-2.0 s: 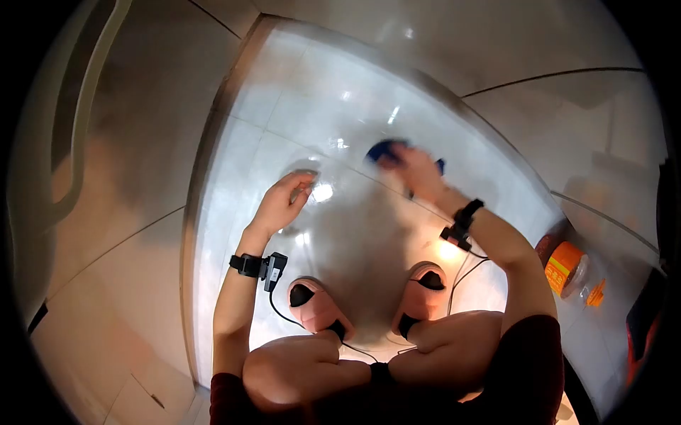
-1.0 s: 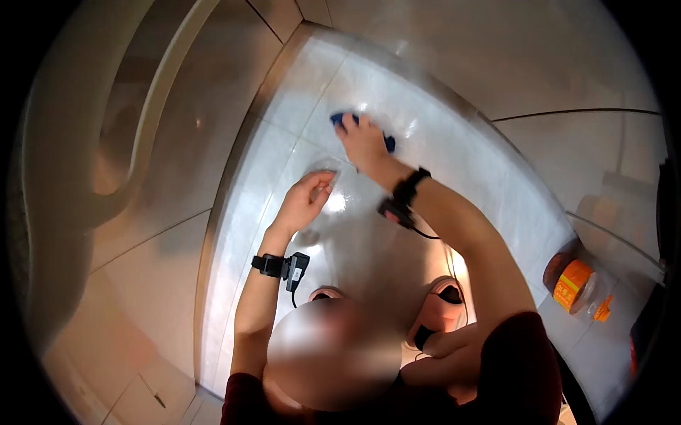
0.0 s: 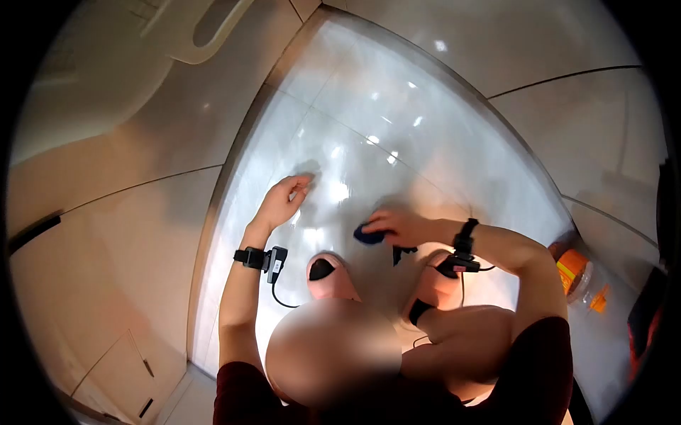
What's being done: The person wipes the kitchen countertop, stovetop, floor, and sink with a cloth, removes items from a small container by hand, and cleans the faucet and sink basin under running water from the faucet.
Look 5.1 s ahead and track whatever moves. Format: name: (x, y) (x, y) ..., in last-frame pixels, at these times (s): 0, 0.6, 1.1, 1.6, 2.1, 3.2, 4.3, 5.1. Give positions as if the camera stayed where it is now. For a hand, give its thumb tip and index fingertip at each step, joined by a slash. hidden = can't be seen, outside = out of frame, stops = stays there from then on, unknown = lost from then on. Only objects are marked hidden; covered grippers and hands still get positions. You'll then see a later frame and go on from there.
blue cleaning cloth: (373, 234) (500, 397) hidden hidden hidden hidden hidden hidden
left hand: (304, 187)/(307, 176) outside unknown

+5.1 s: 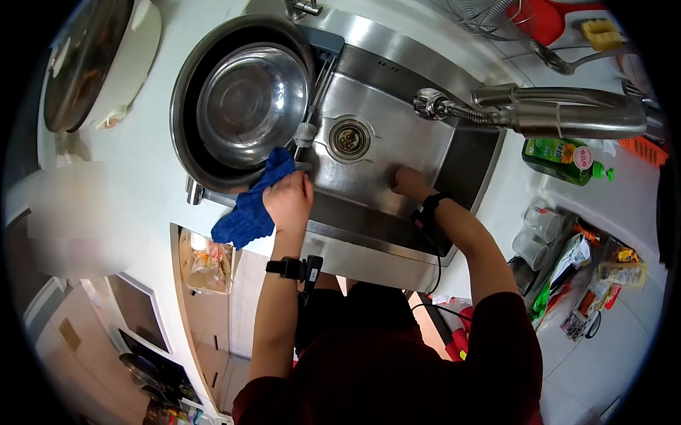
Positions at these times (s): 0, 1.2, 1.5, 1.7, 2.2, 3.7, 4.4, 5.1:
metal sink strainer basket: (349, 139) (359, 137) (332, 178) (229, 265) (197, 273) (201, 291) (201, 301) (206, 299)
left hand: (304, 173)/(300, 176) (308, 172)/(304, 174) (308, 199)/(306, 190) (250, 269)/(247, 262) (228, 279)/(233, 278) (207, 300)/(205, 299) (220, 299)/(196, 285) (222, 298)/(198, 285)
right hand: (396, 187)/(400, 180) (364, 151)/(361, 144) (352, 193)/(341, 188) (264, 269)/(246, 262) (199, 260)/(200, 258) (215, 292)/(214, 288) (222, 313)/(200, 304) (225, 299)/(206, 292)

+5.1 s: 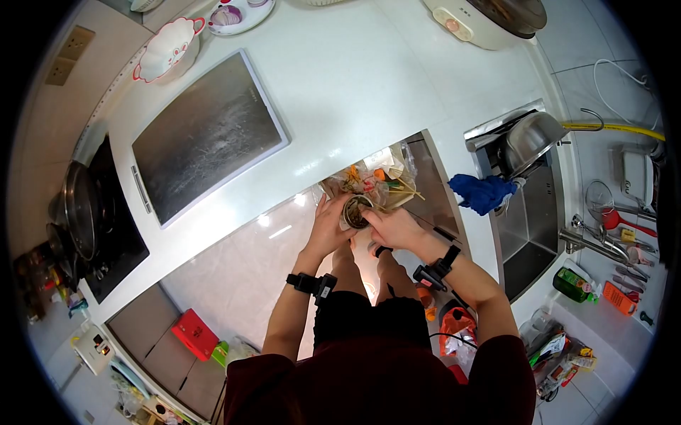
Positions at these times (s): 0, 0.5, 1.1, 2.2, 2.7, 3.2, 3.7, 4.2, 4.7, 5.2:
right hand: (370, 229)/(363, 207) (367, 230)/(363, 209) (365, 238)/(361, 223) (376, 236)/(364, 215) (372, 232)/(362, 210) (372, 231)/(359, 209) (373, 226)/(361, 202) (373, 225)/(356, 206) (379, 213)/(368, 190) (379, 218)/(370, 194)

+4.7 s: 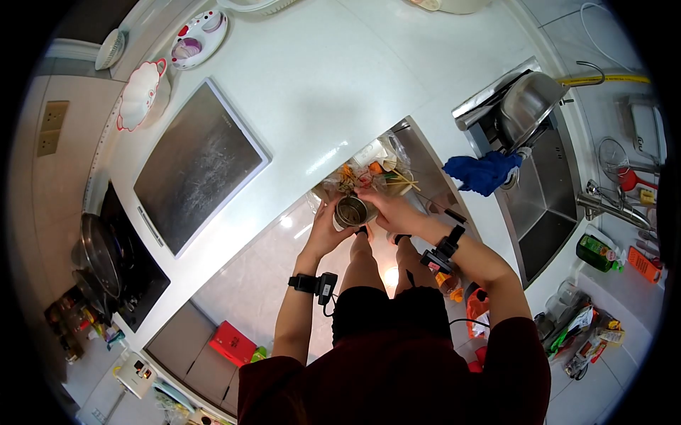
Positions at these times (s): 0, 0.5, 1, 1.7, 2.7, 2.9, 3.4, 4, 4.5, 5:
metal sink strainer basket: (350, 211) (352, 208) (352, 211) (356, 214) (340, 216) (338, 218) (336, 220) (353, 218) (523, 234) (514, 182)
metal faucet lever handle: hidden hidden hidden hidden hidden hidden hidden hidden (613, 225) (602, 216)
left hand: (357, 225)/(345, 193) (359, 223)/(348, 192) (357, 225)/(348, 195) (360, 226)/(350, 198) (347, 228)/(336, 198) (347, 230)/(330, 200) (346, 231)/(328, 202) (356, 230)/(342, 195) (507, 245)/(528, 207) (506, 193)/(511, 169)
right hand: (375, 211)/(359, 190) (375, 217)/(363, 194) (379, 210)/(363, 190) (377, 219)/(363, 199) (377, 195)/(376, 185) (374, 192)/(376, 184) (377, 191)/(380, 185) (401, 187)/(387, 182) (568, 224)/(555, 224) (595, 208)/(588, 215)

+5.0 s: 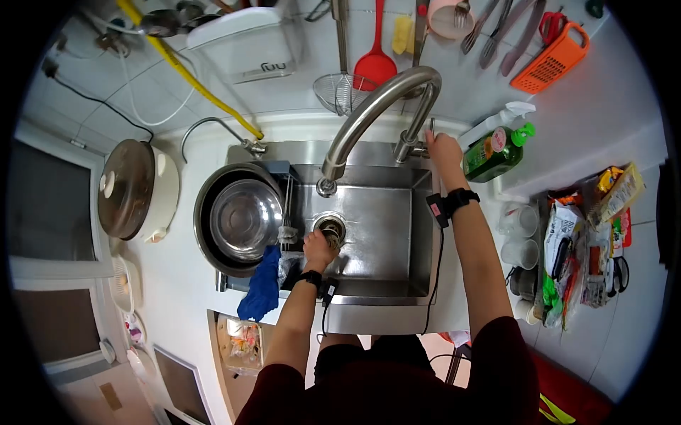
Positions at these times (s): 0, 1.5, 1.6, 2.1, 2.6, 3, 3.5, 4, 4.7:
gooseneck faucet with flexible spray head: (369, 109) (369, 109) (369, 109) (388, 134) (396, 135) (393, 129) (391, 130) (367, 148) (373, 138)
left hand: (337, 247)/(320, 228) (304, 265)/(292, 252) (304, 265)/(292, 252) (302, 259)/(292, 246) (300, 262)/(291, 250) (307, 262)/(297, 251) (307, 266)/(298, 254) (301, 266)/(293, 254) (294, 262)/(287, 252)
right hand: (429, 128)/(437, 142) (318, 198)/(314, 198) (329, 202)/(327, 200) (344, 199)/(343, 182) (334, 182)/(348, 193) (324, 171)/(345, 167) (334, 187)/(370, 200) (318, 194)/(344, 218) (320, 182)/(333, 210)

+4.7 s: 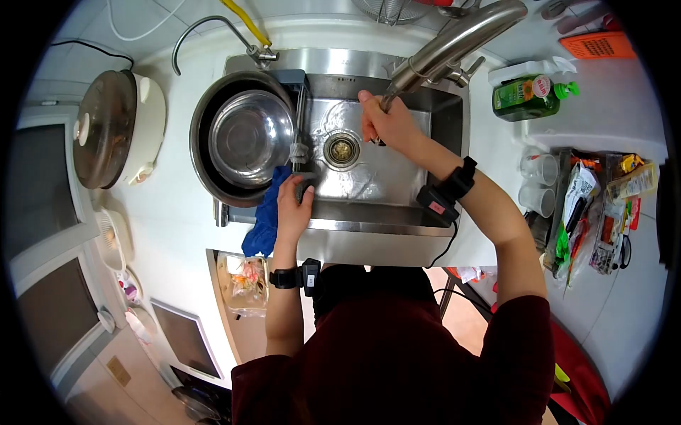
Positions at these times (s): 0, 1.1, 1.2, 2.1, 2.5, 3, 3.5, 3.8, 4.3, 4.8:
blue cleaning cloth: (264, 217) (264, 217) (264, 217) (264, 217) (265, 214) (277, 217) (402, 99) (368, 112) (387, 143) (364, 64)
gooseneck faucet with flexible spray head: (445, 48) (440, 20) stops
left hand: (310, 186)/(301, 174) (345, 176)/(339, 163) (353, 173)/(346, 159) (367, 175)/(360, 168) (295, 207)/(285, 202) (273, 229)/(266, 222) (381, 105)/(379, 80) (375, 122)/(358, 95) (377, 167)/(369, 150) (367, 172)/(362, 155)
right hand: (359, 91)/(371, 124) (366, 146)/(373, 147) (383, 154)/(391, 156) (461, 66)/(468, 72) (461, 63)/(469, 65) (348, 216)/(345, 176) (392, 121)/(423, 88) (371, 127)/(387, 95) (399, 142)/(404, 127) (335, 69)/(341, 57)

